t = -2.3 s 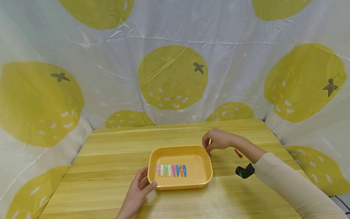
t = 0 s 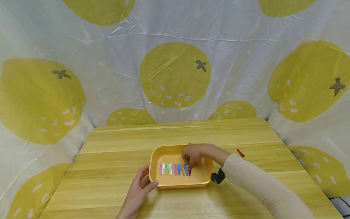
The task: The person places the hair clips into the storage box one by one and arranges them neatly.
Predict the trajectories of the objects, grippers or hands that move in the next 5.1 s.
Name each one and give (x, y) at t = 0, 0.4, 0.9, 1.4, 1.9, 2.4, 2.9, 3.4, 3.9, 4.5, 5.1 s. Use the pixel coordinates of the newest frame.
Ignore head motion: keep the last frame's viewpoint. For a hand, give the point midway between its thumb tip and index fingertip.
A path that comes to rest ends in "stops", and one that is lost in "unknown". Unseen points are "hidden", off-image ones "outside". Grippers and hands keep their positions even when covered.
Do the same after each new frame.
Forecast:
red hair clip: (241, 153) (241, 153) (241, 153) (241, 153) (241, 153) (241, 153) (241, 153) (241, 153) (239, 152) (239, 155) (234, 148)
right hand: (186, 167) (187, 166) (186, 166) (188, 162) (192, 157) (203, 149) (219, 145) (234, 148) (240, 156) (238, 156) (232, 150)

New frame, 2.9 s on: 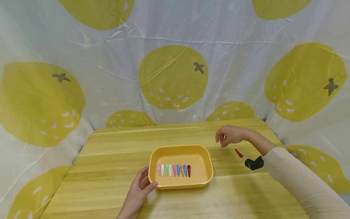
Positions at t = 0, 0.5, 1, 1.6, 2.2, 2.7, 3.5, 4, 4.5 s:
red hair clip: (239, 153) (239, 153) (237, 152) (237, 155) (232, 148) (224, 145) (211, 146) (203, 148) (196, 156)
right hand: (217, 145) (232, 148) (238, 156) (236, 156) (230, 150) (222, 145) (207, 145) (200, 146) (191, 153)

